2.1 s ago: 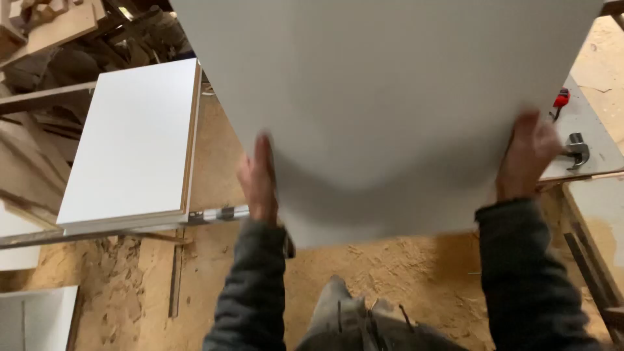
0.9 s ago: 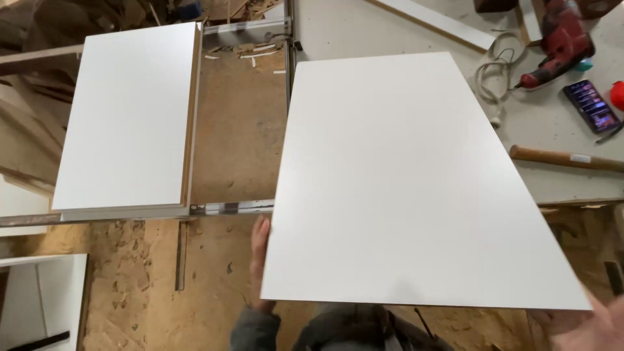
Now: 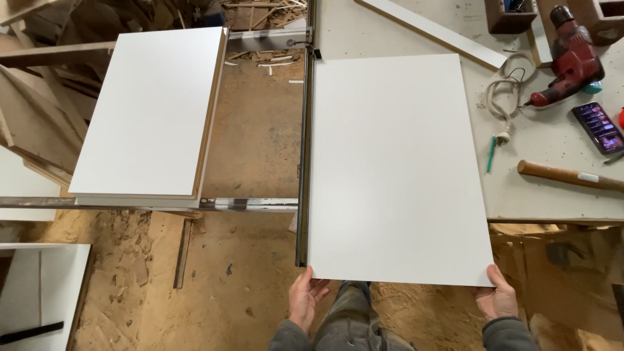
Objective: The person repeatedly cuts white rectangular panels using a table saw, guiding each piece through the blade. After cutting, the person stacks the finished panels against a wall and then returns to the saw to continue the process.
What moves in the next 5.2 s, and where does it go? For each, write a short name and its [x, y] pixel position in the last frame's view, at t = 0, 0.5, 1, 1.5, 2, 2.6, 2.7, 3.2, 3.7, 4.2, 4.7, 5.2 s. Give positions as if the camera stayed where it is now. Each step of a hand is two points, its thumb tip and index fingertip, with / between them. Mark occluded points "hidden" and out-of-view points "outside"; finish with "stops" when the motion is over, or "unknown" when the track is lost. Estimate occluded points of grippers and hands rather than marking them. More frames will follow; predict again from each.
white rectangular panel: [395, 161] [391, 160] [389, 149] [391, 137] [416, 142] [406, 140] [401, 141] [405, 139] [414, 140] [419, 141] [449, 141] [518, 143]
sliding saw table with metal fence: [390, 41] [390, 41] [390, 41] [371, 18] [398, 21] [408, 20] [409, 26] [411, 27] [417, 32] [422, 31] [446, 30] [505, 35]
left hand: [307, 267]/[317, 270] [297, 257]/[293, 257] [288, 244]/[321, 206] [290, 203]/[337, 186] [322, 202]/[366, 184] [312, 171]/[351, 157] [311, 169]/[348, 155] [317, 166]/[354, 151] [323, 169]/[359, 152] [330, 169]/[366, 152] [359, 168]/[395, 153] [419, 168]/[456, 155]
right hand: [494, 265]/[483, 256] [491, 259]/[481, 250] [488, 242]/[480, 238] [452, 233]/[456, 231] [438, 235]/[442, 239] [421, 246]/[412, 254] [415, 243]/[412, 256] [327, 211]/[351, 199] [336, 209]/[359, 200] [341, 208]/[364, 200] [371, 208]/[395, 202] [435, 207]/[460, 202]

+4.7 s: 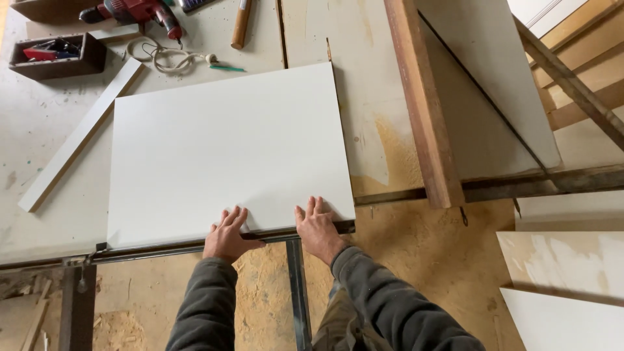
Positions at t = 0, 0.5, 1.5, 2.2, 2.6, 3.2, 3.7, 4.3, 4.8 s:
white rectangular panel: [229, 154] [229, 93] [227, 13] [224, 31] [236, 97] [240, 162] [231, 175] [234, 240] [261, 262]
sliding saw table with metal fence: [90, 161] [108, 89] outside [124, 16] [102, 80] [102, 150] [211, 139] stops
left hand: [263, 246]/[244, 206] [259, 179]/[242, 145] [255, 86]/[240, 58] [254, 104]/[236, 79] [267, 183]/[248, 153] [306, 256]/[296, 264] [316, 237]/[314, 255] [343, 319]/[348, 330] [400, 343]/[389, 329]
right hand: [309, 228]/[299, 204] [299, 163]/[291, 141] [294, 80]/[284, 56] [295, 103]/[287, 76] [319, 183]/[311, 158] [319, 221]/[312, 207] [301, 103]/[296, 88] [305, 159]/[306, 158] [340, 168]/[345, 171]

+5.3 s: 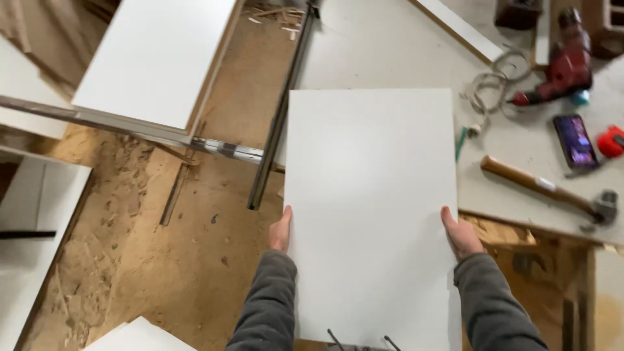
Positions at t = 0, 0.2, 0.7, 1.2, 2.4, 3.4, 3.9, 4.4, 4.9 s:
white rectangular panel: [372, 210] [380, 198] [356, 173] [97, 248] outside outside outside hidden hidden
white rectangular panel: [161, 49] [161, 49] [161, 49] [161, 49] [161, 49] [161, 49] [161, 49] [157, 68] [171, 59]
left hand: [289, 208]/[293, 217] [289, 206]/[289, 219] [244, 242]/[253, 264] outside outside outside outside [65, 134]/[57, 128] [83, 97]/[79, 95]
right hand: [447, 209]/[445, 219] [450, 198]/[451, 208] [434, 190]/[428, 198] [189, 213]/[204, 210] outside outside [71, 220]/[73, 216] [152, 123]/[163, 120] [166, 122]/[182, 116]

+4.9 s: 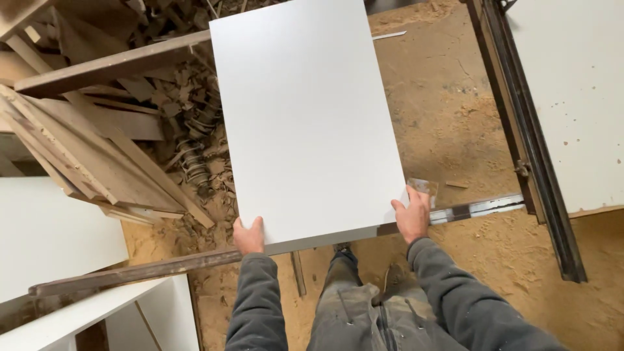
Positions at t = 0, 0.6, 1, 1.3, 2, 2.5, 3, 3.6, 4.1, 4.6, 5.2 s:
white rectangular panel: [307, 117] [315, 187] [317, 190] [334, 200] outside outside [595, 275] [608, 273] outside outside outside
left hand: [259, 218]/[242, 217] [239, 206]/[241, 222] [236, 205]/[239, 227] [242, 221]/[250, 241] outside/[585, 61] outside outside/[621, 175] [541, 236]/[559, 199] [464, 233]/[503, 195] [495, 199]/[524, 150] [499, 176]/[508, 130]
right hand: [393, 202]/[408, 186] [399, 200]/[411, 218] [407, 220]/[406, 242] [441, 237]/[427, 255] outside outside outside outside outside [601, 349]/[567, 333] [585, 322]/[552, 313]

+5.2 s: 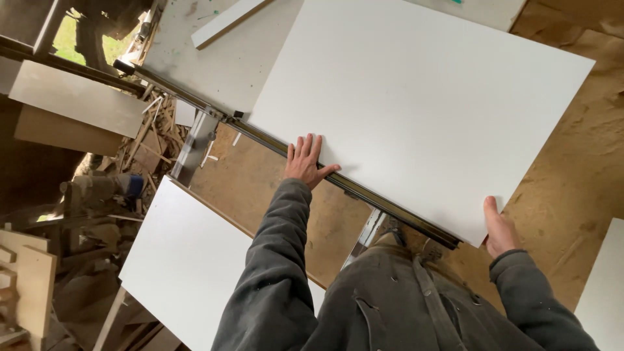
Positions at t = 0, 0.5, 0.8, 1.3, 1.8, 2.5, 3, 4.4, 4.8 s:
white rectangular panel: [414, 102] [405, 100] [406, 101] [389, 105] [393, 74] [417, 18] outside outside outside
sliding saw table with metal fence: [253, 49] [253, 49] [253, 49] [251, 42] [271, 13] outside outside outside outside
left hand: [338, 167]/[317, 134] [332, 161]/[310, 131] [342, 182]/[320, 141] [345, 204]/[348, 153] [350, 179]/[354, 127] [362, 125]/[374, 78] [373, 99]/[383, 52] [384, 53]/[388, 10] [396, 24]/outside
right hand: [491, 196]/[478, 202] [484, 191]/[471, 200] [474, 197]/[475, 207] [462, 190]/[483, 190] [430, 176]/[485, 162] [439, 166]/[492, 115] [459, 129]/[493, 90] [473, 74]/[489, 44] [487, 46]/[503, 15]

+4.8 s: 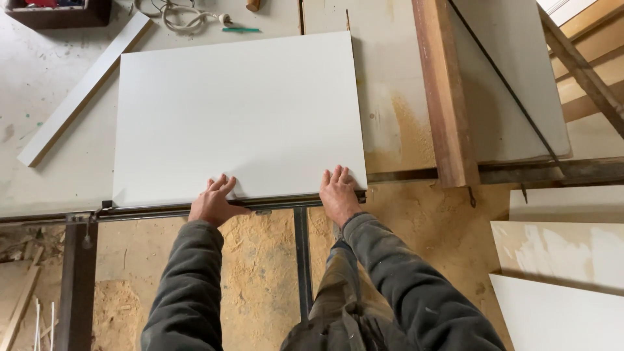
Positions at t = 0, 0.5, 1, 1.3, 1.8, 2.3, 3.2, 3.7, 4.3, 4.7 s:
white rectangular panel: [239, 119] [237, 65] [232, 10] outside outside outside [242, 110] [254, 145] [249, 150] [251, 167]
sliding saw table with metal fence: [93, 122] [100, 66] [109, 7] outside outside outside [95, 110] [109, 145] [113, 178] [113, 178]
left hand: [250, 214]/[233, 176] [247, 161]/[231, 125] [245, 103]/[230, 70] [245, 74]/[230, 43] [246, 46]/[232, 17] [245, 51]/[229, 23] [254, 206]/[234, 175] [283, 218]/[263, 219] [295, 192]/[276, 202] [343, 211]/[331, 234]
right hand: [333, 193]/[330, 168] [325, 145]/[323, 122] [322, 94]/[315, 68] [320, 68]/[313, 43] [318, 42]/[313, 16] [317, 47]/[312, 22] [330, 207]/[338, 185] [345, 146]/[346, 140] [295, 99]/[296, 75] [300, 97]/[310, 84]

